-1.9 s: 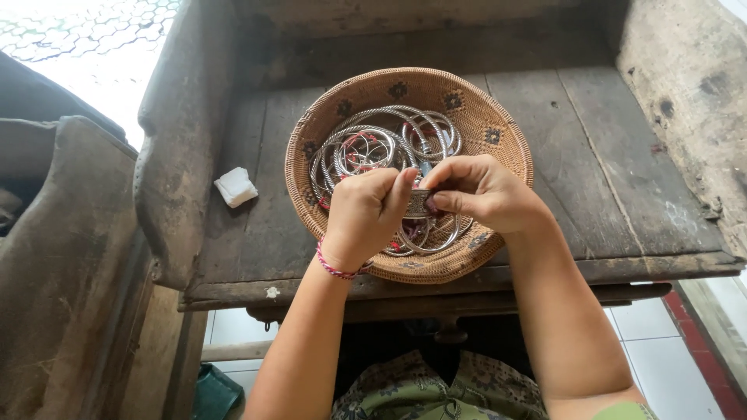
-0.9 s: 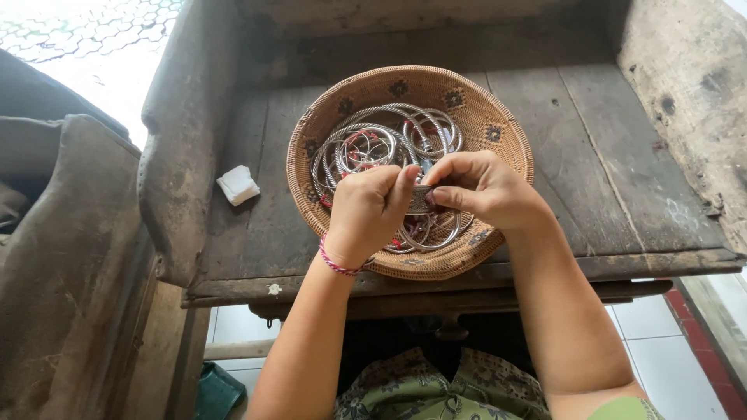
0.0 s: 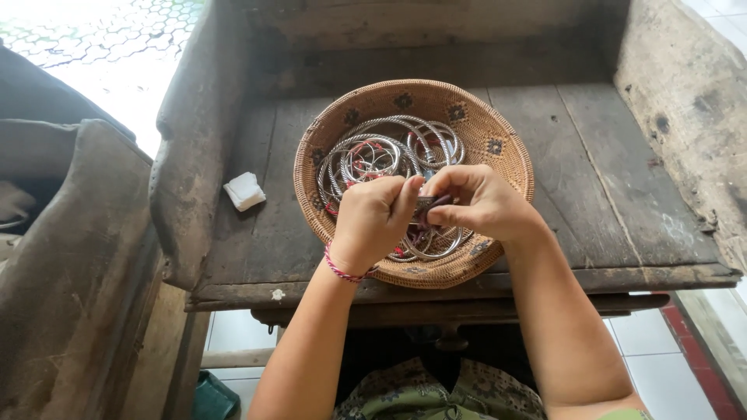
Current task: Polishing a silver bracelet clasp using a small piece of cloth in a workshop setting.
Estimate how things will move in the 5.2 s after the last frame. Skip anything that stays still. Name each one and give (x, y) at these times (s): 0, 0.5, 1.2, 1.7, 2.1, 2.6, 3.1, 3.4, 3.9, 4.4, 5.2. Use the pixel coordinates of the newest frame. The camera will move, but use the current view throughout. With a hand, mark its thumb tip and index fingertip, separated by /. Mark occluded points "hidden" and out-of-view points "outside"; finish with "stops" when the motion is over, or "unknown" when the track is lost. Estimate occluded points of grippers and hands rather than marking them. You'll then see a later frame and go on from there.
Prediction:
right hand: (424, 219)/(423, 202) (426, 220)/(429, 209) (437, 203)/(431, 201) (427, 217)/(430, 201) (425, 217)/(423, 206) (443, 200)/(438, 189) (431, 207)/(427, 191) (419, 209)/(418, 195) (427, 215)/(435, 213) (430, 207)/(431, 206) (430, 208)/(428, 200)

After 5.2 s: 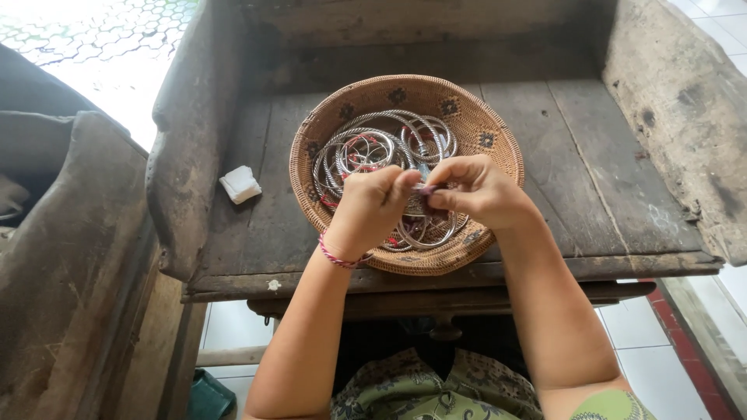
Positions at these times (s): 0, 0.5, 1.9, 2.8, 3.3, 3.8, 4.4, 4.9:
wide engraved silver cuff bracelet: (417, 198) (415, 200) (415, 198) (409, 200) (410, 200) (415, 201) (411, 203) (422, 153)
small maroon polishing cloth: (428, 191) (422, 204) (419, 205) (426, 195) (419, 203) (421, 206) (420, 201) (440, 170)
left hand: (408, 173)/(401, 199) (417, 176)/(402, 201) (409, 170)/(394, 200) (400, 163)/(387, 199) (413, 170)/(396, 197) (418, 173)/(399, 197) (408, 170)/(393, 200) (443, 192)/(419, 167)
right hand: (425, 200)/(423, 192) (418, 213)/(425, 204) (421, 207)/(423, 197) (423, 203)/(423, 189) (416, 211)/(422, 199) (415, 211)/(421, 201) (417, 205)/(415, 201) (438, 172)/(440, 160)

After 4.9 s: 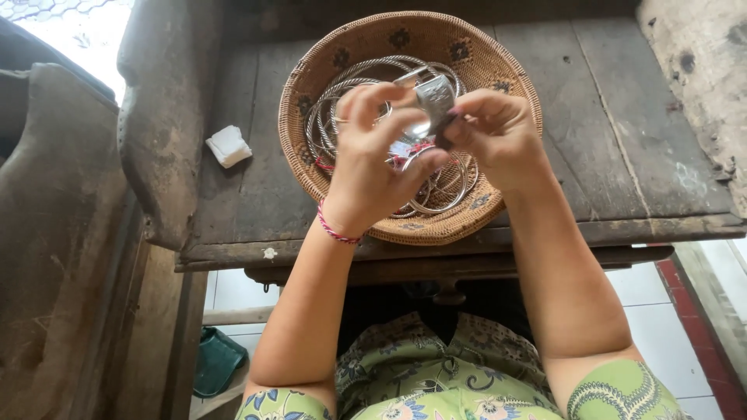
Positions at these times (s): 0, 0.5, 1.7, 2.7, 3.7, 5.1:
wide engraved silver cuff bracelet: (427, 105) (429, 117) (411, 138) (415, 138) (411, 142) (412, 148)
small maroon polishing cloth: (447, 125) (449, 126) (431, 143) (426, 158) stops
left hand: (450, 150)/(424, 121) (419, 141)/(428, 127) (406, 157)/(414, 169) (412, 165)/(410, 178) (406, 163)/(414, 171) (406, 166)/(417, 171)
right hand: (445, 127)/(448, 114) (439, 133)/(442, 127) (430, 141)/(426, 141) (424, 161)/(433, 157) (418, 163)/(422, 153) (424, 163)/(427, 155)

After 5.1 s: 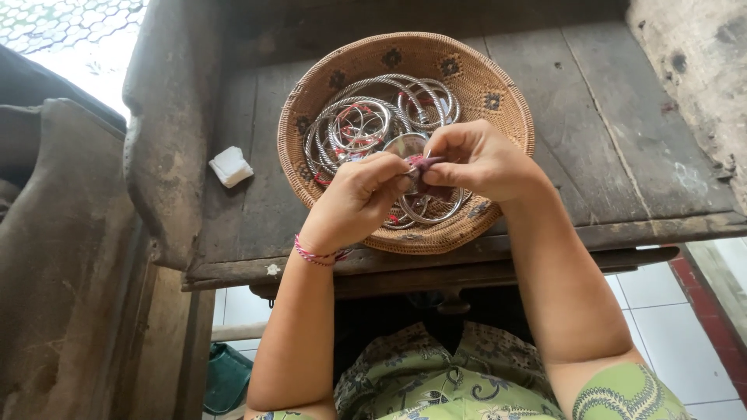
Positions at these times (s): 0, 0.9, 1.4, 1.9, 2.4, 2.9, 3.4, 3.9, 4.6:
small maroon polishing cloth: (421, 169) (424, 172) (427, 169) (440, 163) (424, 181) (421, 176) (424, 176) (418, 177) (427, 171)
right hand: (421, 174)/(423, 166) (420, 179)/(417, 164) (421, 176)/(417, 161) (435, 168)/(429, 165) (418, 195)/(417, 173) (418, 178)/(426, 175) (418, 181)/(419, 171) (415, 192)/(417, 169) (420, 179)/(416, 157)

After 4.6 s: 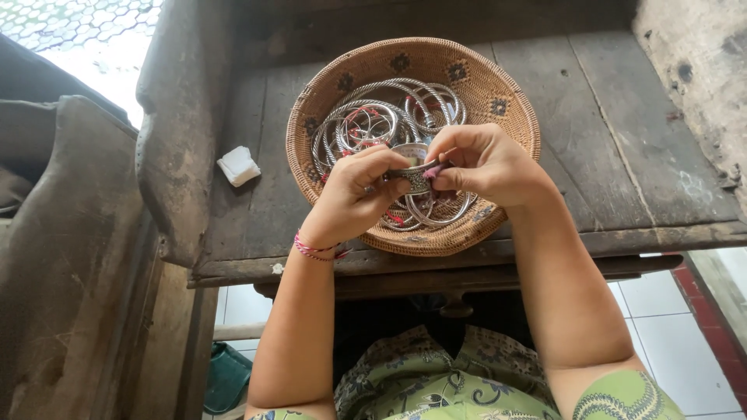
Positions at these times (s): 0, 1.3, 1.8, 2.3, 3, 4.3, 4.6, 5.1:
small maroon polishing cloth: (434, 174) (439, 167) (457, 158) (437, 165) (434, 161) (443, 165) (435, 166) (437, 170)
left hand: (407, 181)/(418, 174) (409, 183)/(417, 178) (423, 197)/(422, 156) (425, 196)/(426, 165) (421, 188)/(423, 159) (415, 191)/(419, 159) (419, 194)/(423, 159) (421, 194)/(419, 159)
right hand: (427, 181)/(423, 160) (431, 170)/(429, 163) (451, 163)/(447, 166) (429, 174)/(438, 170) (426, 173)/(436, 173) (434, 169)/(434, 164) (429, 172)/(429, 169) (427, 187)/(423, 167)

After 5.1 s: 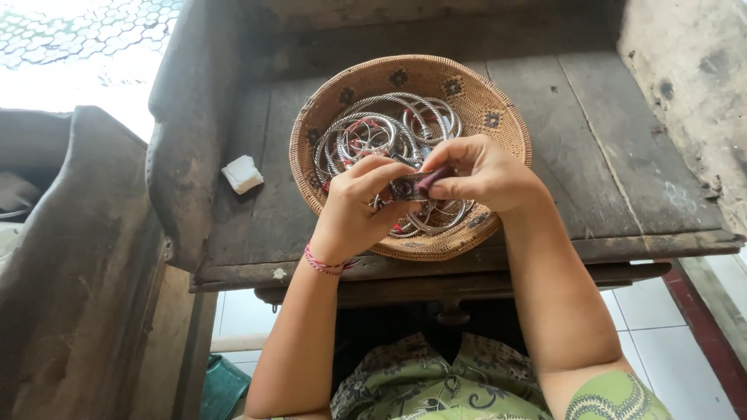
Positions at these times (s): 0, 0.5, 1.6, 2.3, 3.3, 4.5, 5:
left hand: (417, 202)/(416, 169) (417, 203)/(415, 173) (419, 218)/(409, 193) (425, 216)/(418, 192) (417, 216)/(426, 186) (419, 216)/(417, 192) (414, 215)/(418, 190)

